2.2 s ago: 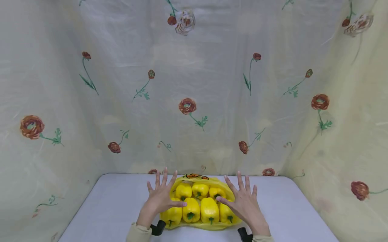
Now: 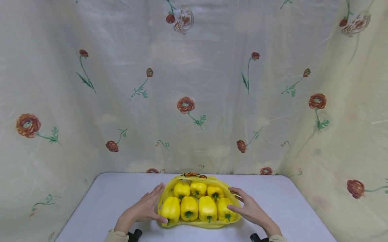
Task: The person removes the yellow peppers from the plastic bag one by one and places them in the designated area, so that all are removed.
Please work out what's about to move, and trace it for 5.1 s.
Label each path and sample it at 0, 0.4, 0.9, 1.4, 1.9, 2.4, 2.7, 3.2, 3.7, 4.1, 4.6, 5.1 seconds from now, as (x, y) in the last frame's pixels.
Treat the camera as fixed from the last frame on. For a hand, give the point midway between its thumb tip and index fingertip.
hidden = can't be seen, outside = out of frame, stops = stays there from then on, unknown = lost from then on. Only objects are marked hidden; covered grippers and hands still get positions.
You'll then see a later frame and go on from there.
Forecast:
yellow bell pepper: (226, 210) (226, 210) (226, 210) (226, 210) (227, 209) (226, 208) (227, 207) (229, 203) (234, 197) (241, 193) (248, 192) (253, 194)
right hand: (229, 191) (227, 194) (228, 197) (228, 199) (228, 200) (229, 198) (229, 197) (231, 193) (234, 189) (241, 186) (250, 183) (254, 185)

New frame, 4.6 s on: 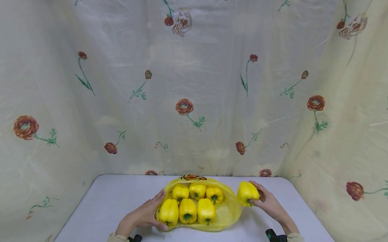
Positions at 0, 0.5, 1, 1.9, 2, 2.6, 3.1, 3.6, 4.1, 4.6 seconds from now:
yellow bell pepper: (247, 194) (252, 196) (254, 199) (254, 202) stops
right hand: (249, 185) (253, 187) (255, 190) (255, 193) (255, 193) (256, 193) (257, 192) (257, 188) (253, 184) (243, 185)

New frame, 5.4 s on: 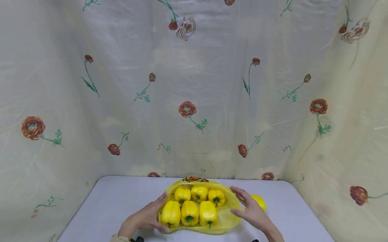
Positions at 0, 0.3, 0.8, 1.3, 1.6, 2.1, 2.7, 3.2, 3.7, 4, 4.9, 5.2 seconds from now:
yellow bell pepper: (208, 214) (208, 214) (208, 214) (208, 214) (208, 214) (208, 214) (208, 213) (208, 213) (209, 213) (210, 211) (222, 201) (229, 198)
right hand: (231, 192) (227, 193) (221, 196) (216, 196) (215, 197) (212, 199) (210, 202) (211, 204) (211, 202) (212, 200) (224, 192) (230, 189)

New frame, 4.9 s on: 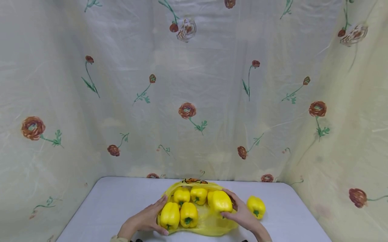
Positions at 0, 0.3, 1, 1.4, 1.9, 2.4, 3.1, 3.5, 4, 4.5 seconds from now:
yellow bell pepper: (221, 203) (229, 199) (251, 195) (266, 196) (277, 201) (281, 206) (278, 213) (276, 215) stops
right hand: (223, 194) (230, 191) (252, 186) (266, 188) (277, 192) (281, 196) (278, 203) (275, 204) (274, 204) (276, 202)

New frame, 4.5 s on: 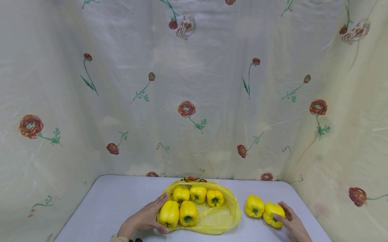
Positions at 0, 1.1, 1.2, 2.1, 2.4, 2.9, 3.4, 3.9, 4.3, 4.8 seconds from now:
right hand: (276, 201) (274, 188) (271, 187) (241, 188) (234, 190) (223, 194) (216, 195) (211, 196) (204, 195) (197, 196)

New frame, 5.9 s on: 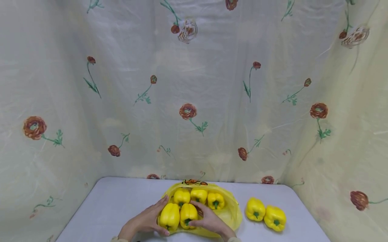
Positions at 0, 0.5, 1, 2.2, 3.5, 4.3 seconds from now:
yellow bell pepper: (189, 216) (189, 216) (189, 217) (192, 217) (211, 215) (238, 202)
right hand: (193, 204) (193, 206) (193, 207) (197, 206) (215, 204) (241, 193)

